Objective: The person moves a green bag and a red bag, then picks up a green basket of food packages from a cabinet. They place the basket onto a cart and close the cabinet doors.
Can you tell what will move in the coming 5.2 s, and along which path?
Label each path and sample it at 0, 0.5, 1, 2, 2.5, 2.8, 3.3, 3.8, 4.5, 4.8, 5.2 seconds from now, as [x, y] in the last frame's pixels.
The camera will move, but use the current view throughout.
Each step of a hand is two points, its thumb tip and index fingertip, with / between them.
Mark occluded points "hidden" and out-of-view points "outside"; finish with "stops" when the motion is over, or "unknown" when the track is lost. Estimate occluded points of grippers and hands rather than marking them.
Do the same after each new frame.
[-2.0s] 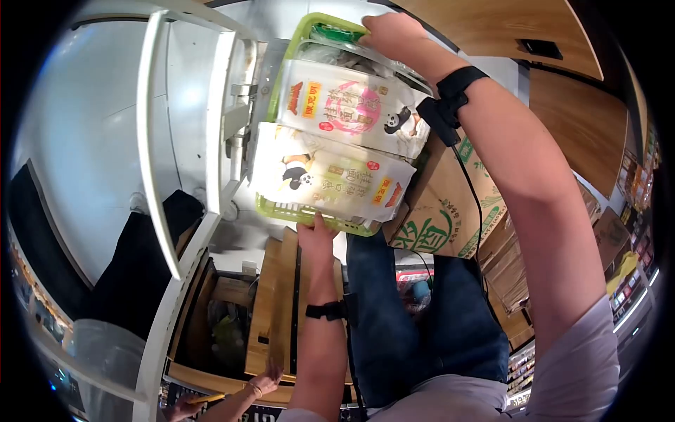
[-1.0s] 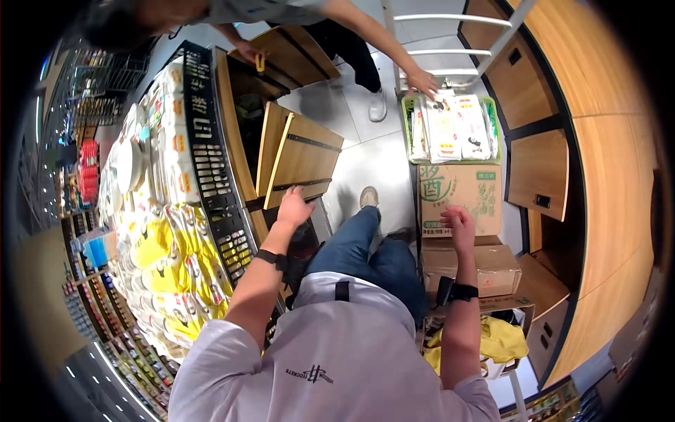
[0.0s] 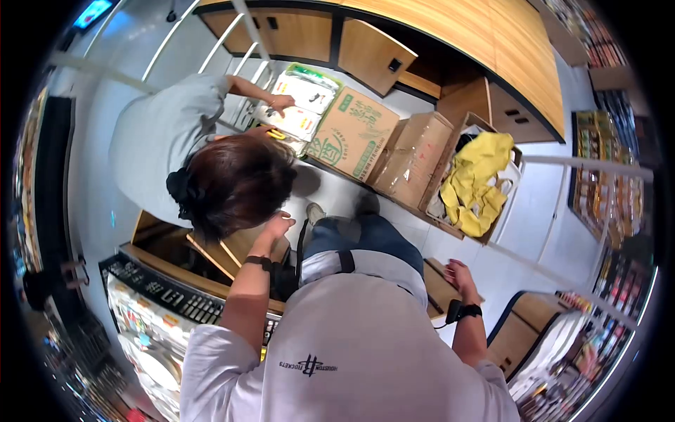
green basket of food packages: [298, 105] [298, 105] [298, 105] [298, 105] [298, 105] [298, 105] [557, 185] [512, 175] [357, 119] [289, 104] [197, 147]
white metal cart with ladder-like ends: [378, 150] [378, 150] [378, 150] [378, 150] [378, 150] [378, 150] [549, 197] [514, 184] [402, 132] [345, 120] [259, 139]
left hand: [294, 220]/[289, 215] [335, 227]/[329, 224] [387, 230]/[379, 224] [536, 271]/[542, 255] [524, 245]/[518, 245] [519, 252]/[517, 253] [513, 252]/[512, 251] [493, 223]/[491, 224] [414, 176]/[415, 182] [365, 160]/[365, 167] [290, 127]/[282, 133]
right hand: [452, 261]/[451, 257] [555, 270]/[565, 268] [557, 265]/[555, 268] [543, 277]/[542, 272] [581, 232]/[583, 238] [605, 151]/[608, 137] [578, 142]/[576, 146] [567, 96]/[556, 102] [474, 12]/[466, 21] outside outside

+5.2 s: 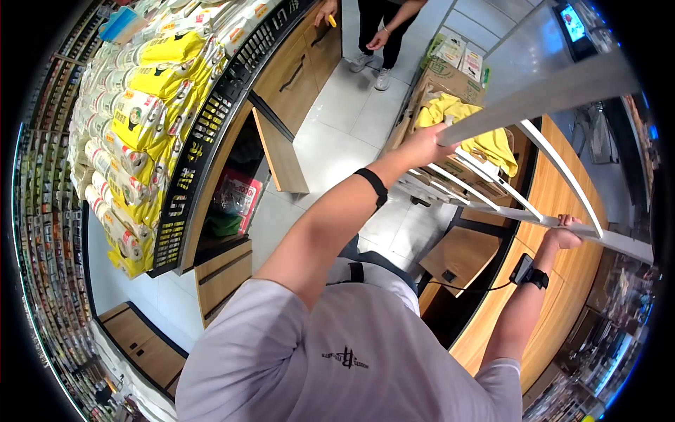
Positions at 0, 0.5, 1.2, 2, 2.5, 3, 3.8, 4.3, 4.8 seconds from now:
green basket of food packages: [459, 58] [470, 29] [444, 28] [495, 9] [491, 6] outside [514, 23] [545, 46] [549, 66]
white metal cart with ladder-like ends: [448, 114] [452, 89] [439, 93] [467, 66] [468, 61] [464, 49] [468, 54] [475, 56] [476, 63]
left hand: [458, 142]/[452, 135] [483, 98]/[473, 90] [490, 107]/[480, 97] [533, 57]/[526, 56] [548, 74]/[542, 70] [566, 75]/[562, 67] [583, 101]/[581, 96] [590, 113]/[588, 109] [589, 129]/[587, 125]
right hand: [582, 222]/[574, 217] [587, 160]/[580, 157] [584, 112]/[577, 111] [594, 104]/[589, 101] [590, 104]/[588, 103] [587, 65]/[582, 63] [588, 66]/[583, 65] [592, 74]/[589, 74] [590, 81]/[588, 82]

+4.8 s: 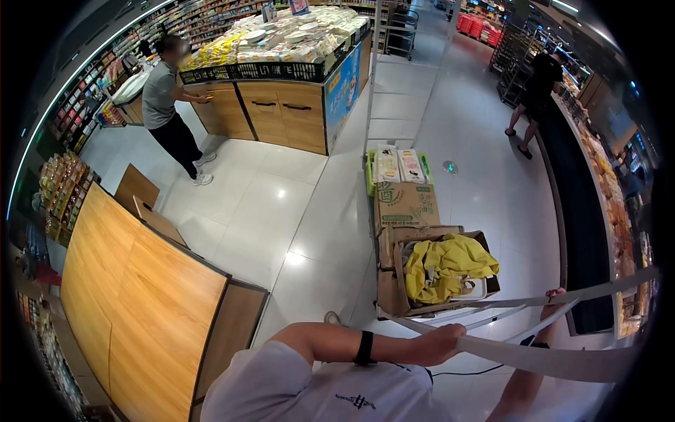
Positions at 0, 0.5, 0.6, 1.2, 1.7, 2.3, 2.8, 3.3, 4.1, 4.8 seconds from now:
green basket of food packages: [399, 167] [396, 180] [396, 182] [406, 177] [408, 185] [411, 179] [419, 173] [414, 173] [405, 164] [405, 164]
white metal cart with ladder-like ends: [416, 232] [415, 241] [416, 242] [421, 238] [422, 239] [420, 234] [422, 229] [415, 225] [405, 212] [405, 212]
left hand: [455, 358]/[457, 348] [470, 369]/[476, 356] [470, 371]/[477, 357] [468, 367]/[473, 354] [468, 371]/[470, 359] [458, 361]/[460, 348] [452, 317]/[454, 300] [405, 279]/[410, 258] [254, 281]/[255, 275] [233, 284]/[233, 283]
right hand: [567, 299]/[560, 301] [567, 293]/[560, 295] [568, 293]/[561, 296] [572, 301]/[563, 298] [562, 302]/[556, 299] [560, 309]/[557, 300] [562, 291]/[562, 284] [543, 278]/[542, 275] [404, 165]/[423, 168] [399, 167]/[400, 171]

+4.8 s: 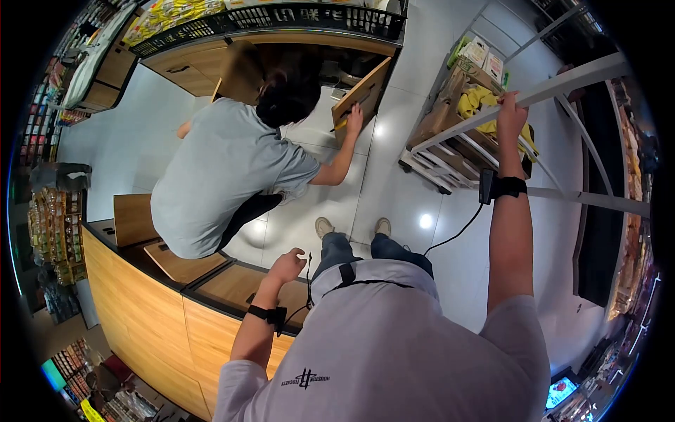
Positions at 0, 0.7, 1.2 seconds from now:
left hand: [306, 259]/[303, 252] [329, 233]/[325, 228] [347, 217]/[341, 212]
right hand: [509, 91]/[506, 93] [511, 104]/[511, 109] [518, 118]/[519, 121]

